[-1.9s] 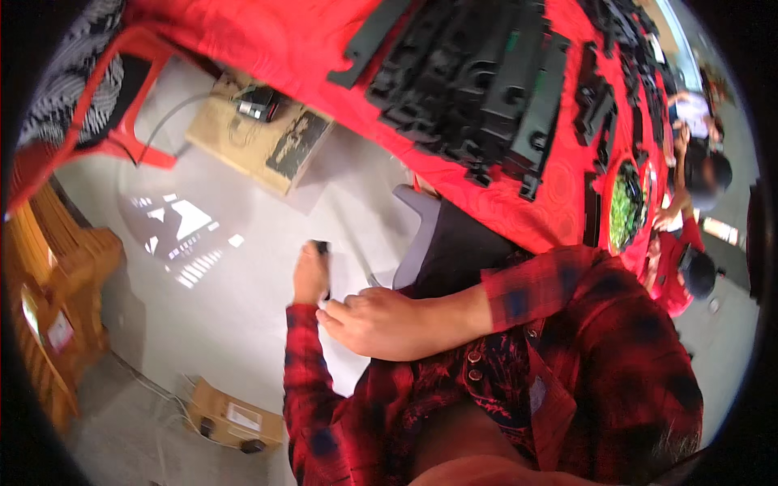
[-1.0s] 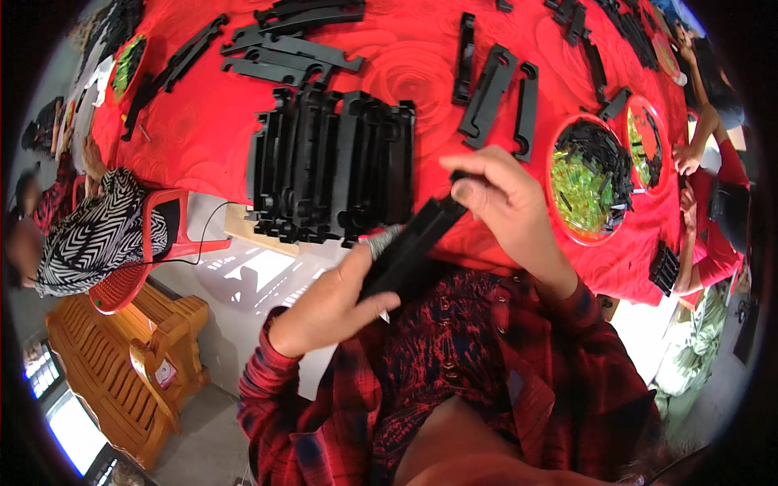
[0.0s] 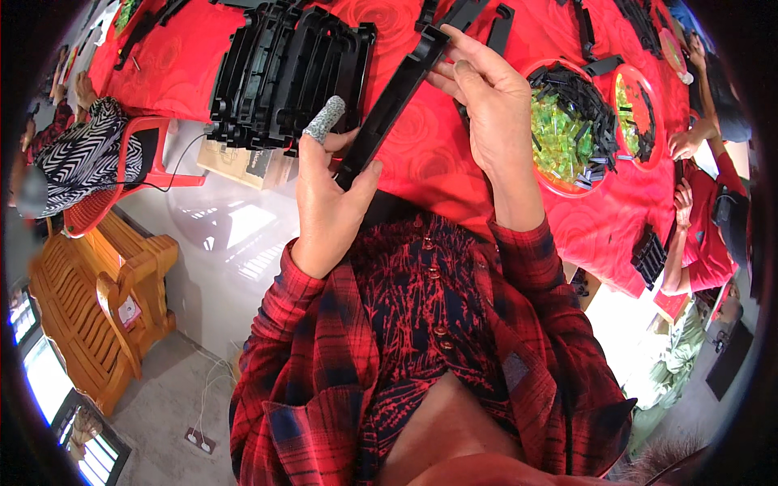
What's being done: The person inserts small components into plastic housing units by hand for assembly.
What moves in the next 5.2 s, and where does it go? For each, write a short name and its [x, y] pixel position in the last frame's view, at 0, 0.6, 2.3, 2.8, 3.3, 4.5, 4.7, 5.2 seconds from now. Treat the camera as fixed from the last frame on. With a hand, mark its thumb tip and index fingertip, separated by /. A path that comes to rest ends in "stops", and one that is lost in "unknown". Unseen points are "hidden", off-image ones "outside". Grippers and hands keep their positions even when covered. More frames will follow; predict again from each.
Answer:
long black plastic housing: [391, 107] [412, 117] [273, 64] [265, 70] stops
long black plastic housing: [427, 12] [427, 12] [427, 12] [427, 12] outside outside outside outside
left hand: [377, 166]/[340, 122] [395, 167]/[366, 131] [289, 97]/[263, 92] [284, 101]/[253, 98] [427, 22]/[405, 2] [431, 25]/[401, 3] [429, 21]/[405, 5] [429, 18]/outside
right hand: [457, 58]/[443, 31] [441, 96]/[461, 69] [426, 152]/[427, 119] [425, 151]/[426, 123] [443, 167]/[441, 149] outside [493, 32]/[480, 9] [520, 139]/[508, 115]

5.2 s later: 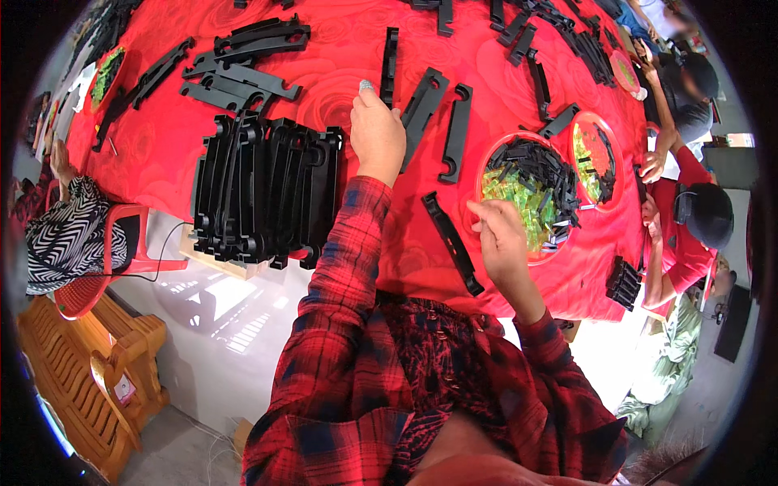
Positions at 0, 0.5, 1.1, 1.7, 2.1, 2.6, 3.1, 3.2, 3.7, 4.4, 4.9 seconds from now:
long black plastic housing: [389, 68] [370, 78] [370, 78] [370, 78] [370, 78] [370, 78] [370, 78] [370, 78] [370, 78] [370, 78] hidden
long black plastic housing: [452, 243] [447, 231] [443, 240] [432, 270] [428, 274] [421, 266] [417, 260] [411, 257] [416, 257] [426, 268] [427, 268]
left hand: [390, 109]/[365, 90] [386, 181]/[368, 155] [417, 247]/[410, 233] [417, 258]/[441, 247] [405, 258]/[433, 256] [404, 263]/[428, 249] [396, 258]/[417, 244] [394, 260]/[419, 245] [398, 260]/[418, 246] [426, 277]/[439, 261] [413, 264]/[445, 258]
right hand: [485, 225]/[472, 206] [473, 281]/[464, 265] [455, 275]/[470, 266] [437, 313]/[457, 305] [432, 326]/[439, 308] [415, 314]/[423, 288] [413, 307]/[413, 287] [408, 310]/[412, 282] [412, 308]/[414, 286] [495, 213]/[501, 211] [505, 215]/[511, 211]

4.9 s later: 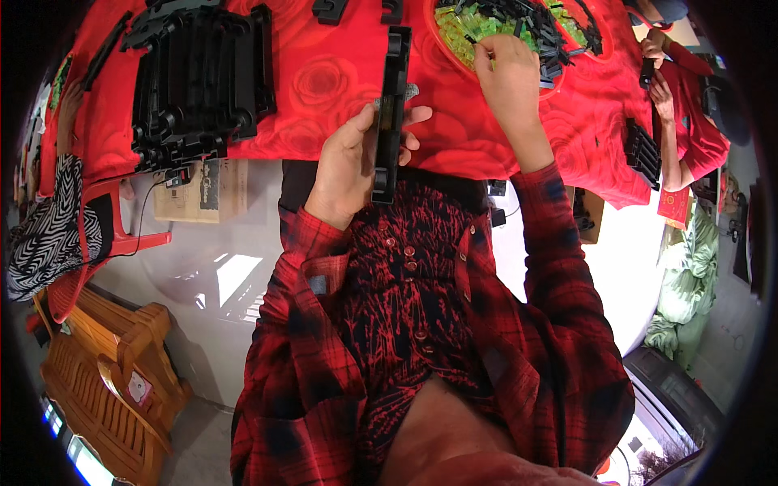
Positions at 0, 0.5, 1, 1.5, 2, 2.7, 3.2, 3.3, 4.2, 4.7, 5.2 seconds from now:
long black plastic housing: [390, 113] [390, 116] [372, 108] [358, 108] [363, 106] [363, 111] [397, 116] [398, 116] [405, 119] [401, 120] [403, 127]
small black plastic strip: [478, 44] [441, 84] [423, 114] [423, 106] [418, 112] [418, 121] [448, 99] [423, 101] [409, 99] [410, 112] [409, 118]
left hand: [365, 101]/[410, 95] [385, 113]/[410, 106] [402, 123]/[390, 105] [388, 117]/[384, 103] [386, 113]/[388, 94] [395, 124]/[387, 107] [364, 104]/[414, 104] [367, 106]/[410, 105] [382, 110]/[417, 109] stops
right hand: [477, 50]/[482, 44] [457, 78]/[444, 72] [429, 117]/[417, 96] [445, 103]/[439, 92] [445, 134]/[431, 122] [432, 134]/[429, 102] [464, 85]/[455, 68] [443, 86]/[432, 71] [414, 84]/[411, 86] [427, 88]/[422, 82] [397, 106]/[404, 107]

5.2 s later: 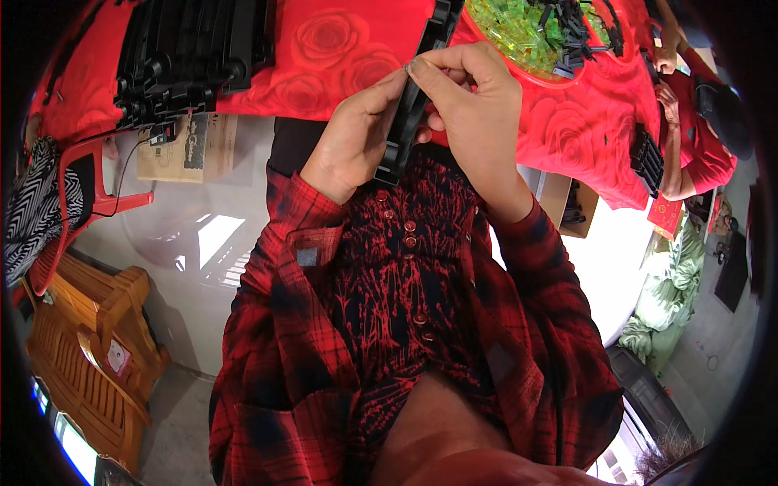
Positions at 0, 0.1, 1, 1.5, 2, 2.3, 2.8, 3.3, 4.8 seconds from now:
long black plastic housing: [416, 91] [416, 90] [422, 94] [423, 98] [430, 101] [428, 103] [430, 97] [427, 88] [448, 98]
small black plastic strip: [425, 82] [424, 84] [418, 95] [417, 90] [428, 99] [425, 102] hidden hidden hidden
left hand: [394, 74]/[430, 75] [392, 72]/[428, 72] [392, 79]/[432, 87] [423, 92]/[443, 98] [391, 63]/[445, 95] [382, 58]/[450, 98] [430, 94]/[444, 104] [427, 98]/[430, 104] [444, 101]/[450, 104]
right hand: [414, 67]/[422, 69] [414, 69]/[424, 70] [421, 71]/[432, 73] [426, 70]/[434, 73] [443, 64]/[445, 69] [433, 72]/[437, 83] [429, 78]/[437, 82] [441, 91]/[435, 79] [476, 84]/[518, 35]

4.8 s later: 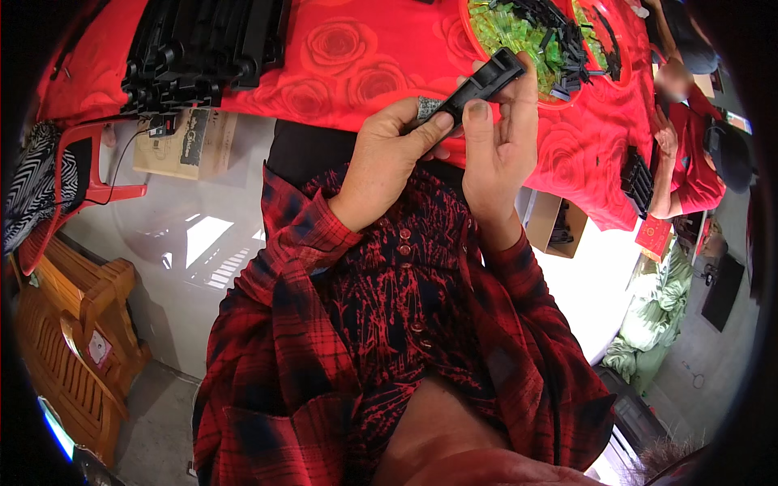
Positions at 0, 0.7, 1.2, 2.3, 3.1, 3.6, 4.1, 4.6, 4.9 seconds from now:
long black plastic housing: [449, 112] [446, 113] [436, 98] [411, 85] [443, 101] [452, 106] [453, 112] [447, 106] [450, 106]
left hand: [445, 115]/[450, 118] [428, 132]/[454, 110] [317, 49]/[404, 56] [415, 88]/[419, 89] [438, 106]/[430, 109] [449, 117]/[448, 113] [449, 124]/[425, 115] [411, 60]/[455, 98] [424, 106]/[452, 97]
right hand: [476, 100]/[520, 56] [476, 73]/[493, 47] [511, 104]/[517, 83] [490, 50]/[478, 19] [572, 51]/[524, 26] [550, 27]/[504, 16] [550, 28]/[501, 17] [537, 24]/[502, 15] [546, 24]/[507, 13]

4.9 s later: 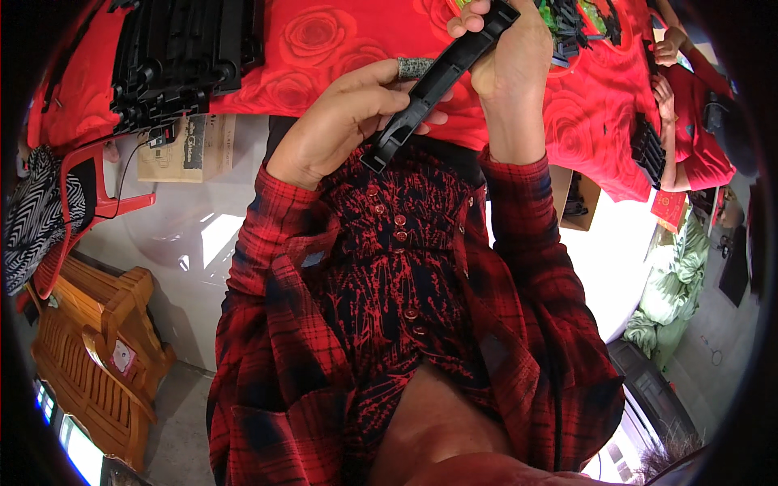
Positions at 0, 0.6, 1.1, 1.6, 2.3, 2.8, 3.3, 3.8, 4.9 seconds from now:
long black plastic housing: [435, 83] [431, 81] [432, 74] [375, 55] [388, 46] [387, 45] [389, 45] [389, 43] [385, 40]
small translucent yellow-green insert: hidden hidden hidden hidden outside [407, 29] [407, 36] [405, 34] [426, 15]
left hand: [404, 86]/[437, 74] [417, 98]/[423, 91] [408, 95]/[412, 97] [357, 75]/[348, 74] [365, 60]/[347, 51] [362, 55]/[347, 50] [364, 56]/[348, 53] [366, 54]/[345, 52] [346, 75]/[344, 43]
right hand: outside outside [517, 1]/outside [530, 3]/outside outside [411, 29]/[410, 18] [411, 39]/[405, 29] [414, 39]/[401, 27] [427, 17]/[428, 5]

